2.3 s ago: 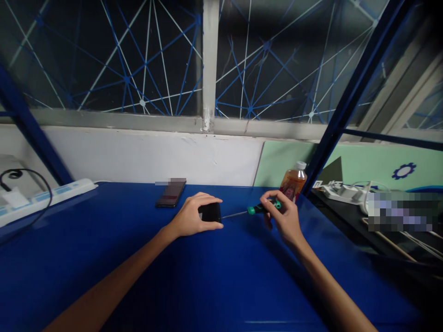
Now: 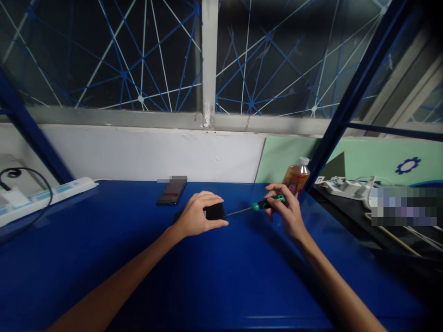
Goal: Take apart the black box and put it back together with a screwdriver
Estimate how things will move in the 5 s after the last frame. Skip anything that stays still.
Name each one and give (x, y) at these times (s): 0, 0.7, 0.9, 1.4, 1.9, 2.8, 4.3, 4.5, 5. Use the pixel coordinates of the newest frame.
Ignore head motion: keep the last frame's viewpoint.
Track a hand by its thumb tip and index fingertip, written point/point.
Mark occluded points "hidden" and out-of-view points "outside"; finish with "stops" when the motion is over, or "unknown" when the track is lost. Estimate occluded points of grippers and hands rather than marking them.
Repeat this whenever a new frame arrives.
black box: (209, 213) (200, 220) (201, 221) (204, 223) (205, 219) (209, 214) (202, 214) (197, 215) (195, 217)
green and black screwdriver: (258, 206) (264, 203) (263, 205) (260, 206) (265, 203) (270, 205) stops
left hand: (228, 224)/(226, 203) (230, 235)/(231, 204) (230, 236)/(231, 205) (219, 233)/(226, 211) (225, 227)/(229, 215) (220, 220)/(226, 212) (216, 214)/(223, 203) (215, 209)/(212, 197) (212, 206)/(212, 197)
right hand: (269, 196)/(269, 189) (265, 194)/(270, 192) (264, 195)/(269, 193) (261, 197)/(266, 196) (268, 193)/(273, 195) (274, 193)/(277, 197) (272, 194)/(275, 194) stops

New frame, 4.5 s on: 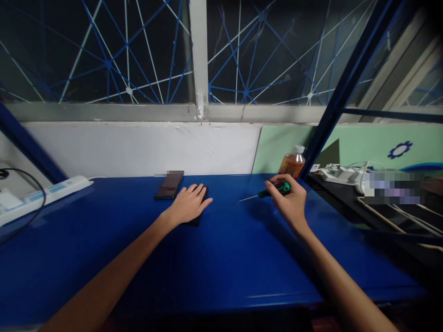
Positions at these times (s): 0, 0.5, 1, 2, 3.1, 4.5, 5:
black box: (195, 207) (193, 209) (208, 214) (201, 221) stops
green and black screwdriver: (264, 194) (265, 194) (265, 194) (261, 196) (258, 196) stops
left hand: (212, 201)/(209, 189) (210, 198)/(209, 189) (213, 197)/(205, 195) (233, 218)/(235, 209) (230, 211)/(233, 214) stops
right hand: (268, 183)/(271, 183) (268, 183)/(271, 183) (268, 183)/(271, 185) (263, 182)/(268, 187) (261, 183)/(265, 189) (260, 184)/(265, 189) (259, 187)/(263, 191)

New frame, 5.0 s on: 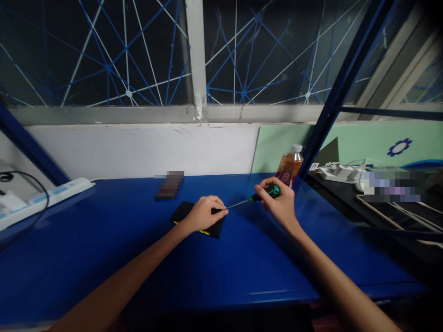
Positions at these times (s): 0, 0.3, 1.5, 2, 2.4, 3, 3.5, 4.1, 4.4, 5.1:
black box: (200, 220) (200, 220) (201, 219) (206, 219) (209, 209) (210, 206) stops
green and black screwdriver: (255, 198) (255, 198) (259, 196) (262, 193) (263, 192) (260, 190) (260, 190) (259, 189) (258, 188) (255, 188)
left hand: (227, 211)/(230, 213) (227, 212)/(230, 213) (232, 209)/(237, 205) (220, 239)/(230, 208) (222, 221)/(227, 191) (221, 216)/(226, 187) (225, 219)/(227, 188) (225, 219)/(226, 189) stops
right hand: (257, 186)/(261, 190) (256, 186)/(260, 190) (262, 184)/(266, 187) (266, 181)/(269, 184) (266, 180)/(270, 184) (266, 178)/(270, 183) (267, 177)/(270, 182) (274, 177)/(272, 173) (274, 182)/(273, 170) (265, 183)/(268, 172)

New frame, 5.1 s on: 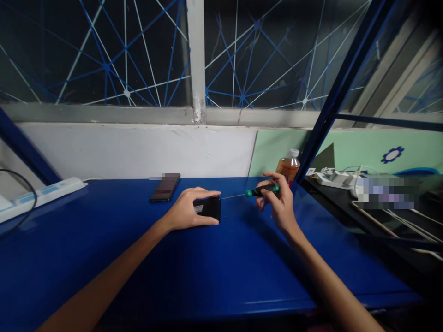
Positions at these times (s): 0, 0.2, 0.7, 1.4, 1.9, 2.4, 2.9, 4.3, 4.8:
right hand: (262, 187)/(265, 176) (258, 185)/(261, 183) (261, 187)/(264, 176) (259, 189)/(261, 179) (261, 185)/(259, 180) (259, 185)/(260, 185) (258, 186)/(261, 189) (259, 186)/(260, 180) (256, 188)/(259, 179)

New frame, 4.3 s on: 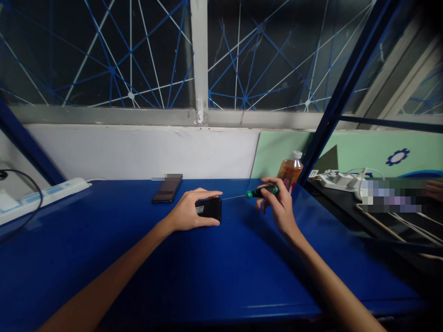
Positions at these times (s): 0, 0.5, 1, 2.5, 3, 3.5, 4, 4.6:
black box: (204, 210) (203, 210) (203, 210) (203, 213) (205, 215) (199, 220) stops
left hand: (219, 222)/(224, 194) (218, 220)/(223, 194) (217, 220)/(222, 192) (219, 227)/(224, 193) (220, 230)/(225, 196) (219, 235)/(224, 205) (223, 228)/(224, 209) (223, 219)/(221, 221)
right hand: (262, 188)/(263, 182) (259, 190)/(262, 181) (259, 192)/(263, 178) (261, 189)/(261, 183) (260, 187)/(263, 182) (256, 192)/(257, 191) stops

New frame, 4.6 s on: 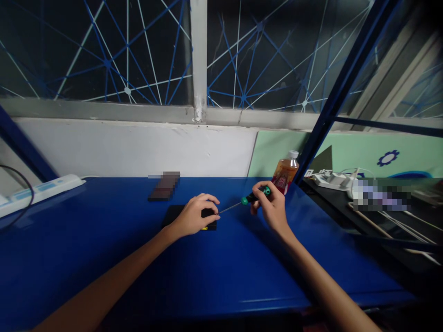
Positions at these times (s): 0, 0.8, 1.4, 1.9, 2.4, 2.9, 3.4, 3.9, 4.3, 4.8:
black box: (194, 218) (194, 218) (195, 218) (203, 209) (203, 208) (203, 209) (202, 207) stops
left hand: (220, 216)/(218, 218) (220, 216)/(225, 209) (216, 231)/(226, 197) (217, 220)/(224, 187) (217, 219)/(224, 187) (219, 220)/(224, 188) (219, 217)/(223, 187) stops
right hand: (255, 188)/(255, 191) (254, 188)/(255, 190) (256, 189)/(259, 191) (261, 186)/(263, 189) (261, 187)/(263, 188) (265, 189)/(266, 184) (266, 191)/(267, 180) (266, 189)/(269, 176) (264, 187)/(266, 180) (260, 187)/(264, 183)

